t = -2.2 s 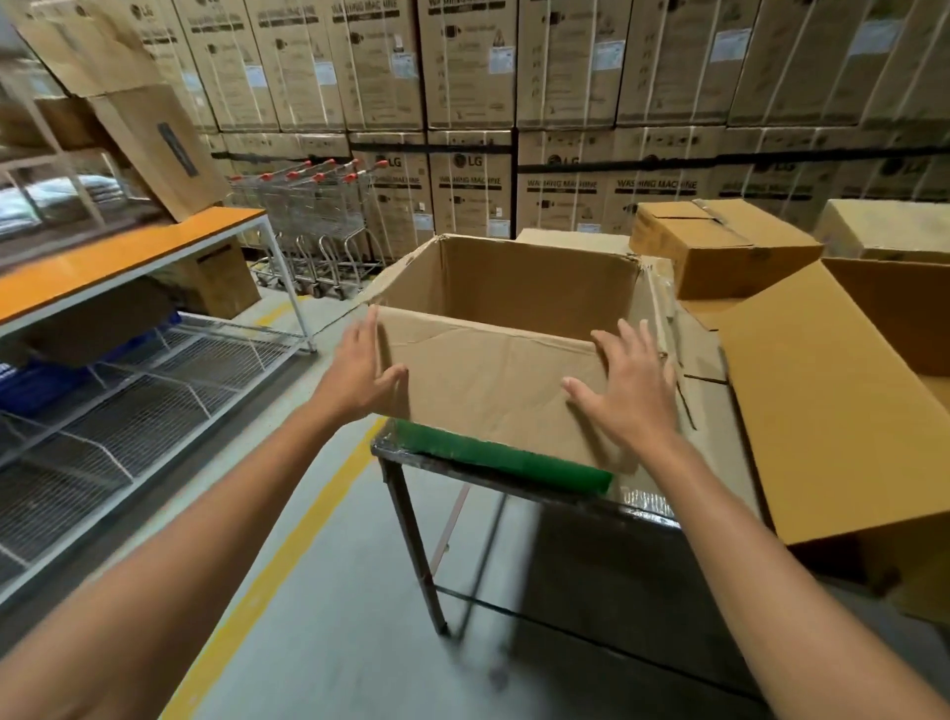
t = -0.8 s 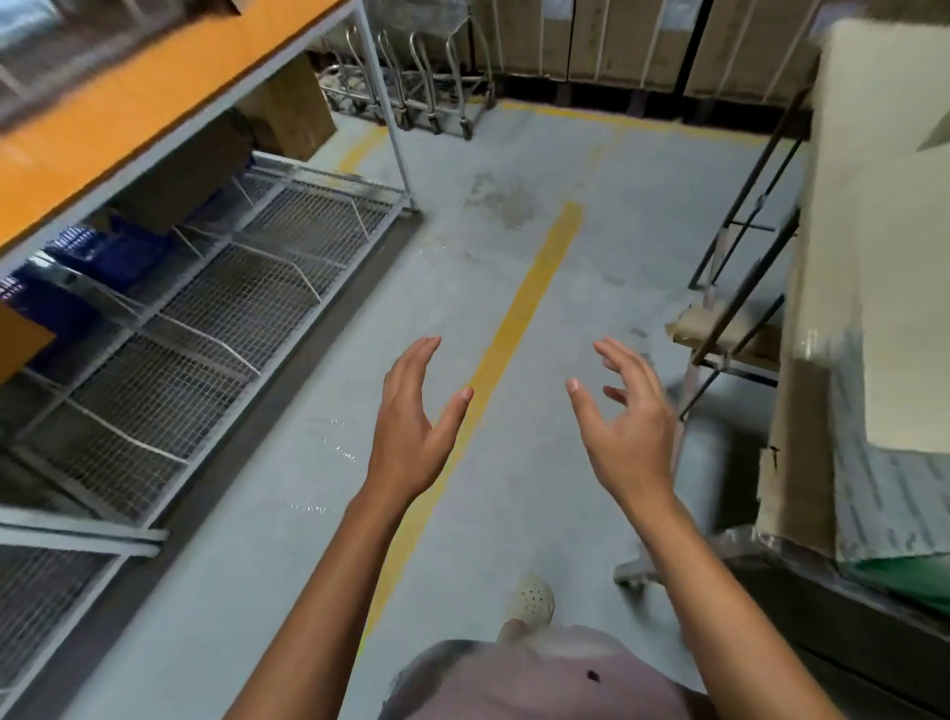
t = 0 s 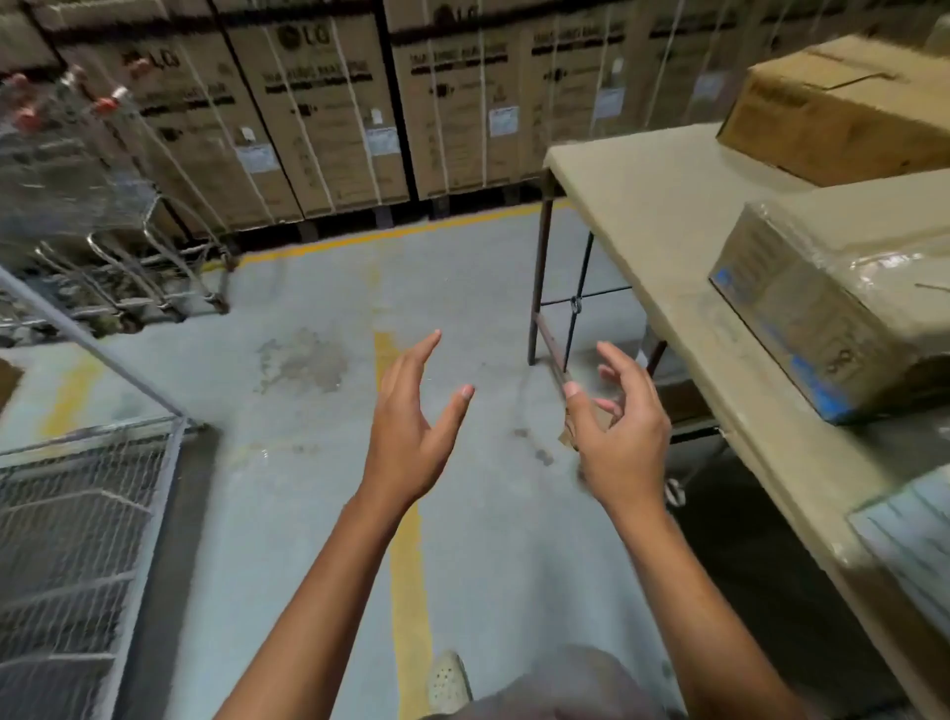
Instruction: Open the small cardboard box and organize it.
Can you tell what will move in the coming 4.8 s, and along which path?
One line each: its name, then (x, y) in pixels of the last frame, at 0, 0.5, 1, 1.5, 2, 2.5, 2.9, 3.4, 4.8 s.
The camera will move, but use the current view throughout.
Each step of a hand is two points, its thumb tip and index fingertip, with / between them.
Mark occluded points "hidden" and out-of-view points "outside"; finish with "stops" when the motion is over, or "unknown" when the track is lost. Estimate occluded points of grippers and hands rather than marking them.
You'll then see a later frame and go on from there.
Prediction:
small brown box with blue print: (846, 290) (846, 290) (846, 290) (876, 286) (795, 267) (788, 203) (766, 155) (781, 181) (764, 240)
left hand: (466, 382)/(441, 332) (624, 223)/(619, 187) (814, 182)/(831, 159) (801, 210)/(805, 198) (742, 192)/(733, 182) (711, 163)/(702, 176) (768, 36)/(780, 62) (826, 18)/(848, 53) (716, 145)/(729, 155)
right hand: (575, 384)/(601, 341) (705, 258)/(727, 232) (871, 261)/(895, 252) (881, 291)/outside (822, 276)/(826, 289) (849, 118)/(866, 114) (800, 47)/(868, 97) (834, 73)/(871, 76) (747, 175)/(794, 198)

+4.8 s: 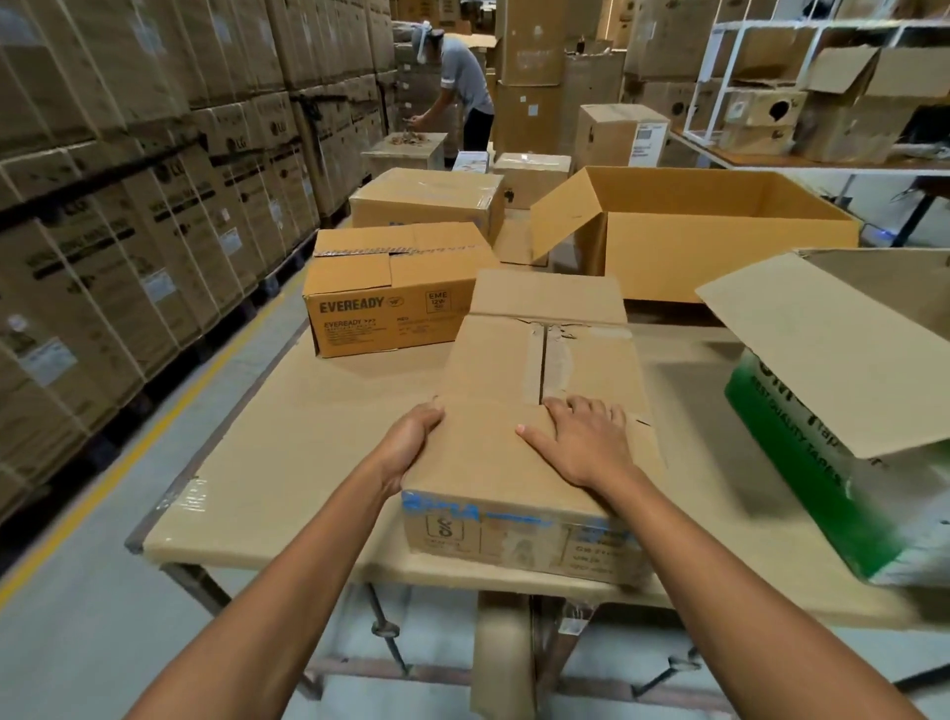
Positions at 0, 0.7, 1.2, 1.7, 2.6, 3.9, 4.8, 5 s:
small brown box with blue print: (534, 438) (547, 445) (572, 455) (562, 484) (545, 435) (558, 445) (577, 455) (584, 453)
left hand: (444, 412)/(465, 412) (407, 333)/(464, 358) (499, 500)/(490, 460) (501, 512)/(479, 495) (551, 405)/(536, 396) (440, 433)/(429, 429) (480, 453)/(459, 436) (493, 455)/(463, 430)
right hand: (521, 424)/(547, 404) (562, 383)/(576, 377) (609, 624)/(580, 527) (598, 585)/(599, 530) (572, 434)/(595, 411) (702, 384)/(732, 340) (698, 466)/(711, 467) (685, 465)/(688, 482)

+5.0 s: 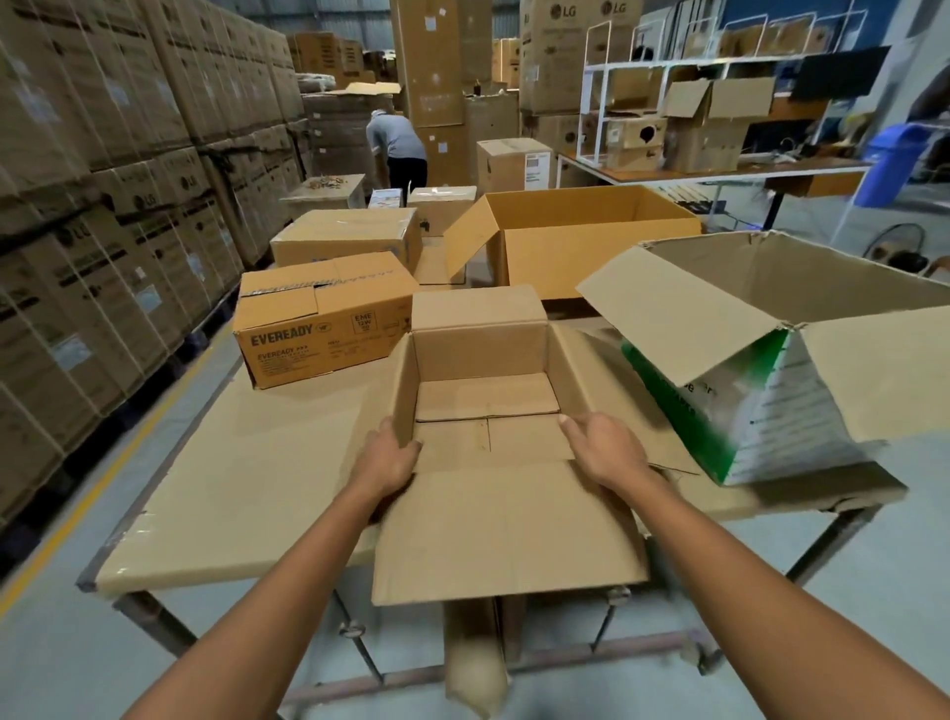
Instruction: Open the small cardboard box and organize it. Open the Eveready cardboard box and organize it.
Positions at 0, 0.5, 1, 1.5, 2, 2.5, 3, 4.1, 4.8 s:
small brown box with blue print: (490, 423) (392, 386) stops
orange Eveready cardboard box: (324, 316) (324, 316) (324, 316) (324, 316) (324, 316) (324, 316) (324, 316) (303, 309) (319, 317)
left hand: (417, 439)/(390, 424) (418, 499)/(401, 458) outside/(124, 654) outside outside outside outside (270, 276)/(291, 268) (267, 299)/(296, 295)
right hand: (563, 414)/(572, 430) (480, 520)/(510, 470) (219, 713)/(293, 601) outside outside outside outside/(33, 346) (279, 301)/(311, 297) (265, 311)/(289, 327)

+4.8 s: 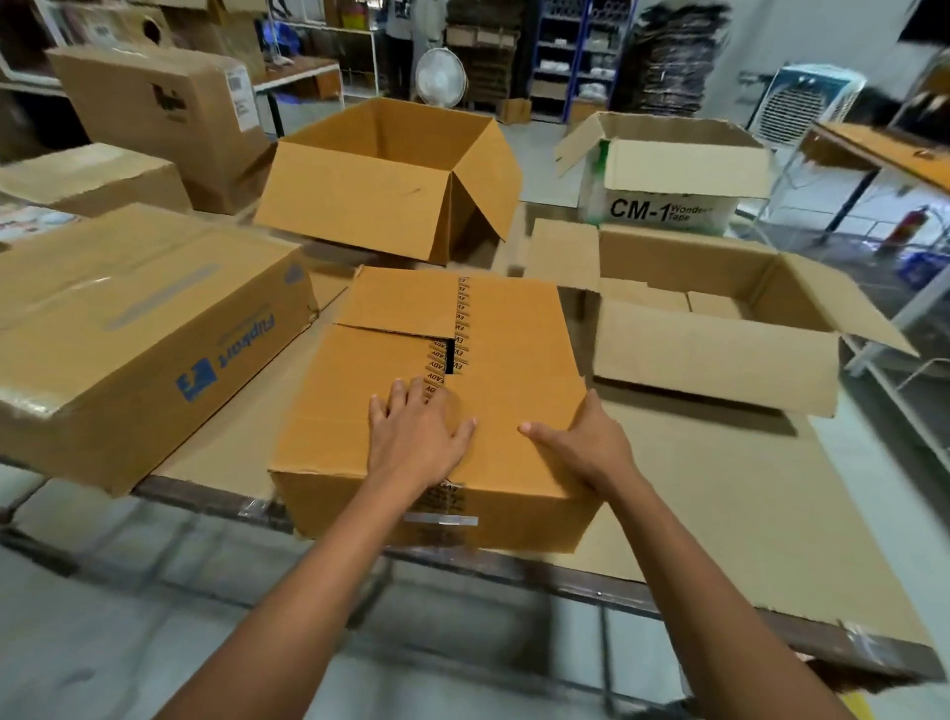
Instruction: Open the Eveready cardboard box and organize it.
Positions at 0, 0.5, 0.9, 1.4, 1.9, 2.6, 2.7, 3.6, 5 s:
orange Eveready cardboard box: (438, 401) (432, 426) (417, 436) (427, 410) (483, 373) (447, 365) (463, 378) (469, 392) (447, 416)
left hand: (478, 413)/(446, 384) (512, 492)/(484, 445) (520, 549)/(481, 487) (485, 446)/(450, 410) (386, 341)/(436, 364) (294, 375)/(325, 374) (291, 412)/(309, 416) (357, 381)/(342, 355) (474, 508)/(476, 484)
right hand: (522, 419)/(574, 394) (613, 511)/(579, 521) (588, 602)/(561, 609) (611, 498)/(567, 503) (574, 316)/(561, 317) (412, 321)/(428, 307) (389, 363)/(419, 331) (401, 434)/(437, 381) (495, 495)/(508, 482)

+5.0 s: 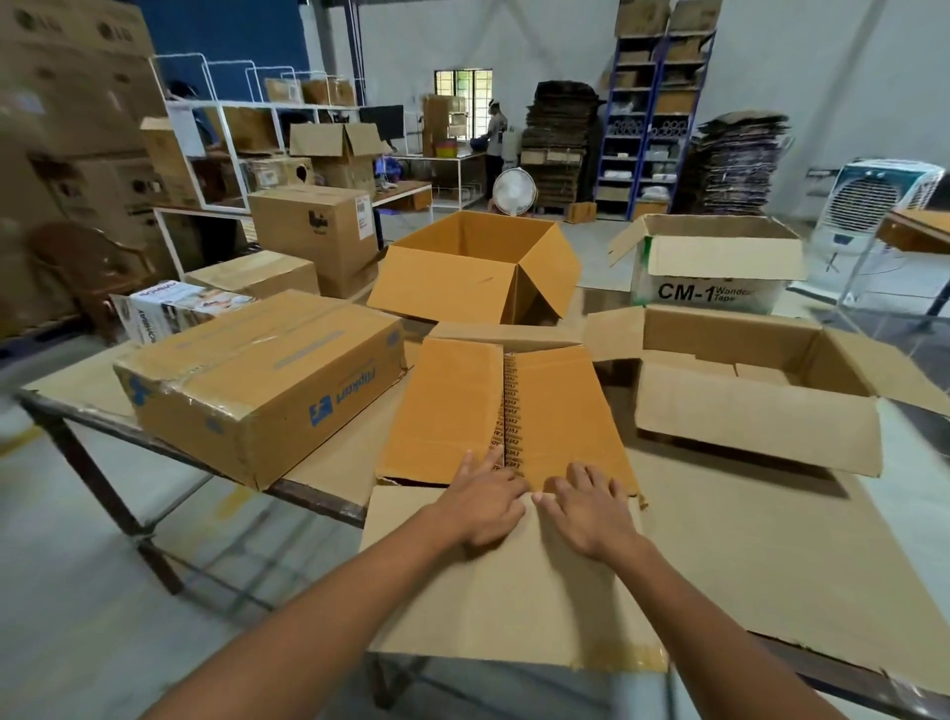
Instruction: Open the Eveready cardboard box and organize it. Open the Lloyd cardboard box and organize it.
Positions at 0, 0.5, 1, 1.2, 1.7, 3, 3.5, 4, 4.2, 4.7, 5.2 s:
orange Eveready cardboard box: (505, 453) (495, 438) (497, 436) (499, 432) (528, 441) (512, 451) (491, 442) (498, 440) (497, 441) (487, 437) (478, 431)
left hand: (521, 498)/(524, 487) (419, 370)/(397, 355) (406, 445)/(375, 428) (403, 461)/(390, 421) (413, 443)/(409, 427) (385, 424)/(385, 415) (361, 420)/(364, 414) (381, 409)/(385, 397) (402, 414)/(405, 410) (406, 432)/(402, 421) (288, 553)/(297, 507)
right hand: (538, 491)/(550, 491) (533, 478)/(552, 489) (518, 478)/(537, 472) (520, 484)/(544, 477) (525, 469)/(558, 444) (598, 500)/(600, 514) (574, 480)/(580, 475) (586, 438)/(592, 448) (551, 441)/(566, 460) (496, 464)/(523, 460) (393, 599)/(436, 544)

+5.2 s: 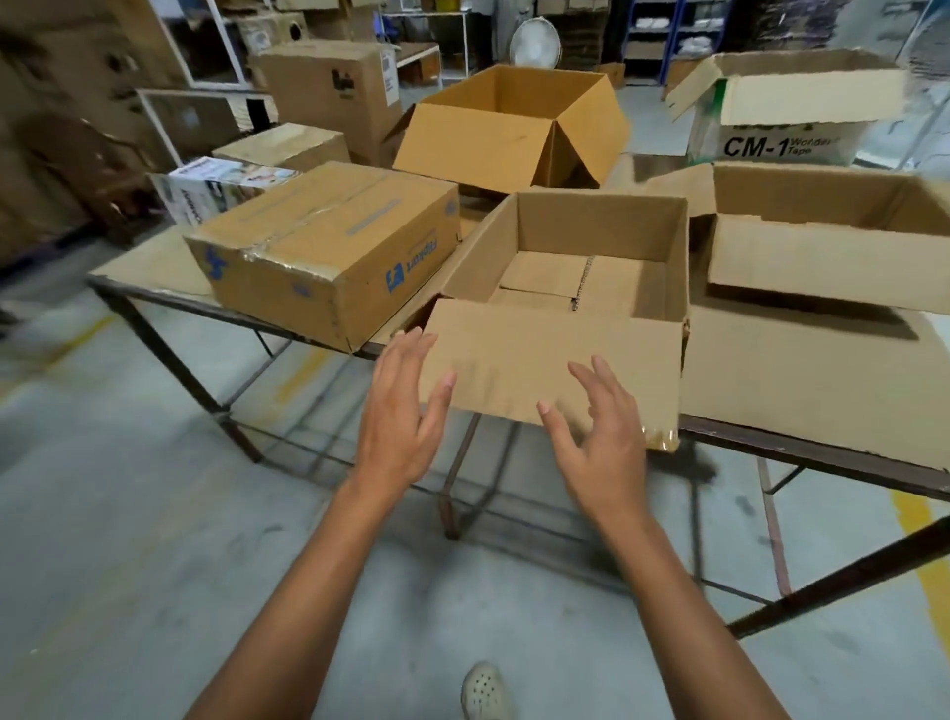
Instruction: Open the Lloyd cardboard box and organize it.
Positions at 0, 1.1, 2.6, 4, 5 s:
brown Flipkart cardboard box: (327, 249) (327, 249) (278, 247) (268, 196) (321, 259)
left hand: (445, 371)/(434, 339) (146, 338)/(140, 312) (289, 267)/(304, 256) (172, 126)/(210, 139) (230, 242)/(223, 247)
right hand: (546, 401)/(567, 365) (240, 331)/(248, 304) (325, 324)/(308, 331) (212, 104)/(245, 124) (254, 236)/(295, 223)

